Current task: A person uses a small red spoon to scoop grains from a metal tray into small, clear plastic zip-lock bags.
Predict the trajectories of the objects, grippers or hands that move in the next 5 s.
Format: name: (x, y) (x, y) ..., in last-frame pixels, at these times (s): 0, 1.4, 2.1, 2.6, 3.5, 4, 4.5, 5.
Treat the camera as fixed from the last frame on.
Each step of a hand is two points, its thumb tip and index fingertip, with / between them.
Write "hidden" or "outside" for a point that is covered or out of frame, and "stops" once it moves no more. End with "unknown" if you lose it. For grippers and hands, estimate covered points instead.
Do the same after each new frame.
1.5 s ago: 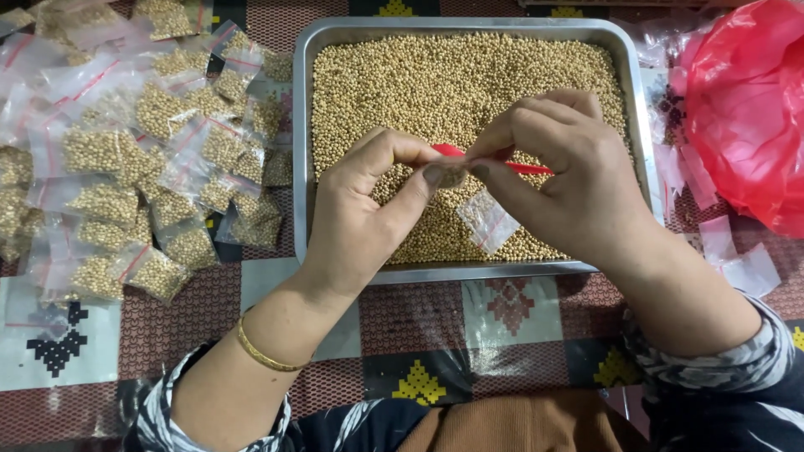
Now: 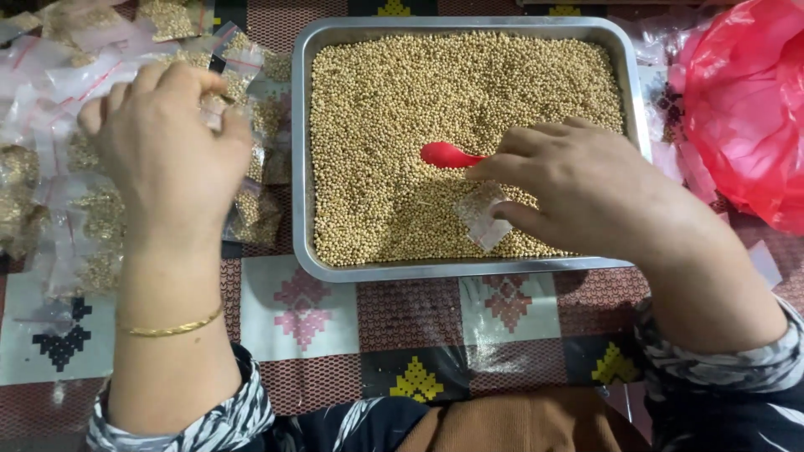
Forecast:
small clear zip-lock bag: (216, 113) (217, 138) stops
small clear zip-lock bag: (485, 216) (432, 180) (459, 178) (456, 199) (428, 178) (417, 185) (402, 168) (395, 160)
left hand: (221, 116)/(217, 90) (414, 168)/(422, 147) (430, 166)/(433, 155) (427, 185)/(428, 178) (444, 201)/(436, 139) (457, 210)/(451, 145) (438, 185)/(420, 130) (426, 177)/(408, 122)
right hand: (499, 211)/(482, 176) (444, 194)/(477, 160) (468, 175)/(470, 169) (468, 181)/(438, 156) (445, 199)/(431, 164) (451, 196)/(456, 176) (490, 179)/(503, 155) (507, 158)/(484, 139)

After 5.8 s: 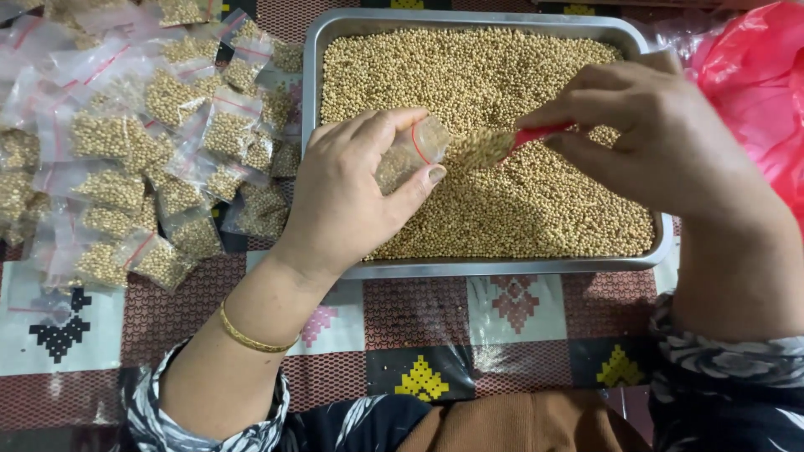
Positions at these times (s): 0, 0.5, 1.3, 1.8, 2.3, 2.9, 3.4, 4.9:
small red plastic spoon: (521, 136) (496, 142) (530, 148) stops
small clear zip-lock bag: (410, 153) (427, 164) (439, 157) (451, 162) (448, 163) (454, 152) (447, 162) (258, 103)
left hand: (438, 174)/(422, 117) (451, 184)/(440, 128) (469, 179)/(444, 135) (454, 172)/(451, 163) (449, 169)/(449, 172) (443, 160)/(443, 164) (447, 167)/(444, 158) (272, 86)/(257, 45)
right hand: (542, 147)/(527, 132) (525, 146)/(514, 142) (457, 192)/(463, 150) (473, 165)/(471, 152) (474, 165)/(472, 164) (480, 155)/(479, 147) (460, 189)/(459, 169) (657, 183)/(668, 104)

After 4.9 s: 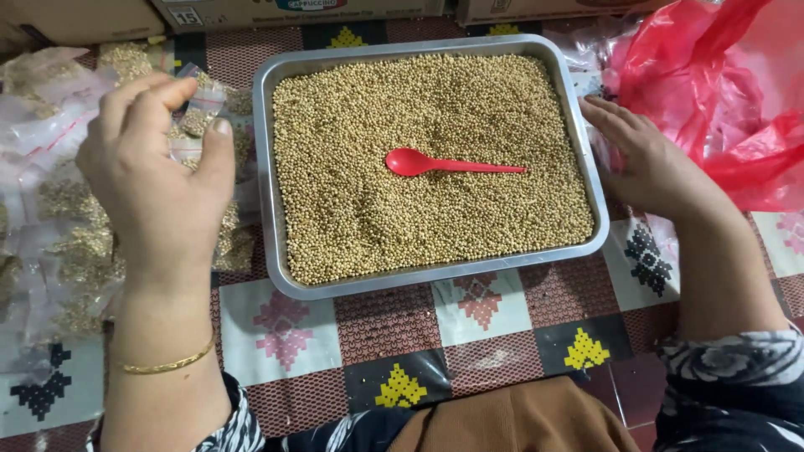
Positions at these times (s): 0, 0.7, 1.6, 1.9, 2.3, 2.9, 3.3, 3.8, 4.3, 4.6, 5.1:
small clear zip-lock bag: hidden (636, 114) (545, 135) (492, 118) (462, 121) (444, 136) (418, 146) (434, 155) (436, 173) (400, 185) (401, 144)
left hand: (212, 135)/(191, 103) (325, 144)/(313, 115) (520, 141)/(517, 144) (512, 143)/(495, 89) (485, 144)/(466, 91) (442, 140)/(430, 114) (410, 134)/(394, 96) (419, 139)/(415, 125) (413, 152)/(408, 148) (399, 150)/(403, 153) (441, 172)/(411, 99)
right hand: (588, 175)/(582, 104) (607, 126)/(607, 105) (551, 142)/(550, 129) (499, 137)/(517, 131) (465, 147)/(482, 132) (452, 147)/(458, 130) (432, 131)/(427, 132) (435, 140)/(436, 133) (441, 131)/(415, 118) (439, 149)/(431, 149) (445, 136)/(436, 131)

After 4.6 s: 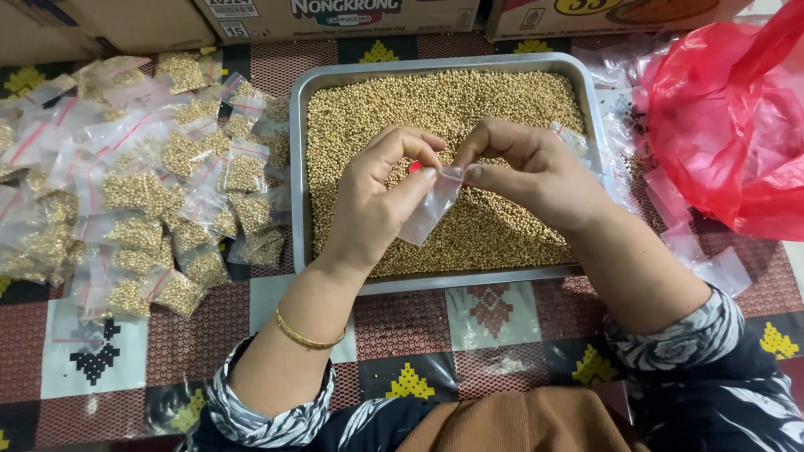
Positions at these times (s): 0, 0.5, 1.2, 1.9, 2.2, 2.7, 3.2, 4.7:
small red plastic spoon: (418, 168) (418, 168) (418, 168) (464, 149) (460, 181) (475, 135) (423, 131) (448, 189)
small clear zip-lock bag: (430, 205) (434, 168) (421, 163) (367, 150) (362, 150) (370, 155) (379, 165) (417, 188)
left hand: (431, 173)/(435, 176) (470, 196)/(446, 125) (445, 175)/(435, 138) (396, 151)/(379, 116) (391, 154)/(371, 115) (395, 163)/(373, 116) (402, 164)/(384, 127) (417, 176)/(415, 172)
right hand: (469, 172)/(462, 172) (476, 161)/(468, 158) (474, 161)/(451, 132) (479, 155)/(486, 152) (463, 177)/(456, 172) (488, 146)/(481, 133) (463, 127)/(449, 120) (437, 171)/(433, 164)

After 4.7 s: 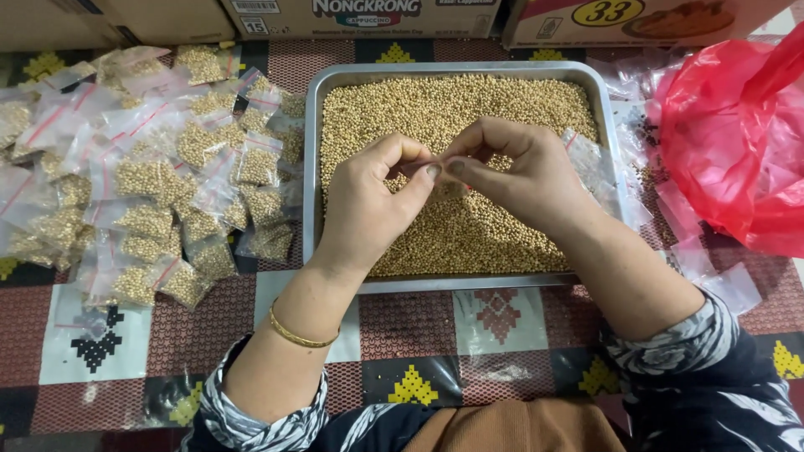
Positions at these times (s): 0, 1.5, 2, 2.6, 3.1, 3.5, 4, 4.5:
small clear zip-lock bag: (437, 183) (457, 181) (254, 158) (246, 173) stops
small clear zip-lock bag: (583, 158) (583, 158) (576, 157) (502, 154) (465, 168) (474, 175) (470, 196) (460, 200)
left hand: (435, 173)/(433, 169) (440, 173)/(438, 177) (212, 124)/(208, 112) (467, 181)/(462, 157) (447, 170)/(447, 153) (451, 175)/(450, 164) (442, 177)/(446, 175) (441, 172)/(441, 175)
right hand: (454, 170)/(450, 163) (462, 171)/(456, 160) (579, 151)/(583, 111) (517, 145)/(521, 132) (483, 160)/(482, 153) (480, 171)/(485, 162) (488, 176)/(466, 171) (488, 167)/(462, 158)

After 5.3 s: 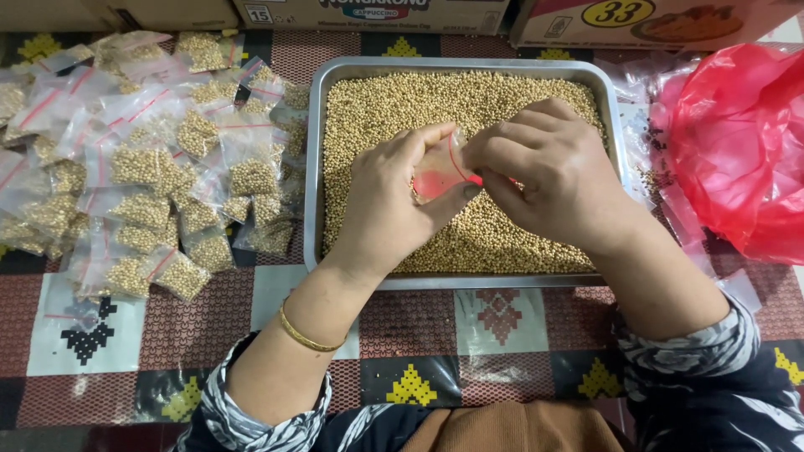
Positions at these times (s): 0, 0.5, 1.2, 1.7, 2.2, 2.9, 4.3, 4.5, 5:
small red plastic spoon: (470, 181) (475, 181) (485, 191) (517, 148) (501, 144) (503, 172) stops
small clear zip-lock bag: (441, 168) (408, 142) (398, 136) (400, 141) (431, 162) (436, 154) (275, 107) (197, 100) hidden
left hand: (482, 184)/(456, 127) (437, 154)/(415, 114) (427, 145)/(401, 110) (428, 152)/(406, 113) (455, 177)/(441, 135) (465, 166)/(439, 136) (256, 86)/(257, 85) (216, 96)/(189, 61) (361, 116)/(345, 88)
right hand: (484, 171)/(479, 164) (489, 186)/(483, 168) (483, 199)/(472, 192) (531, 161)/(521, 144) (511, 148)/(514, 139) (453, 205)/(472, 149) (525, 125)/(513, 105) (583, 128)/(585, 106) (568, 178)/(561, 166)

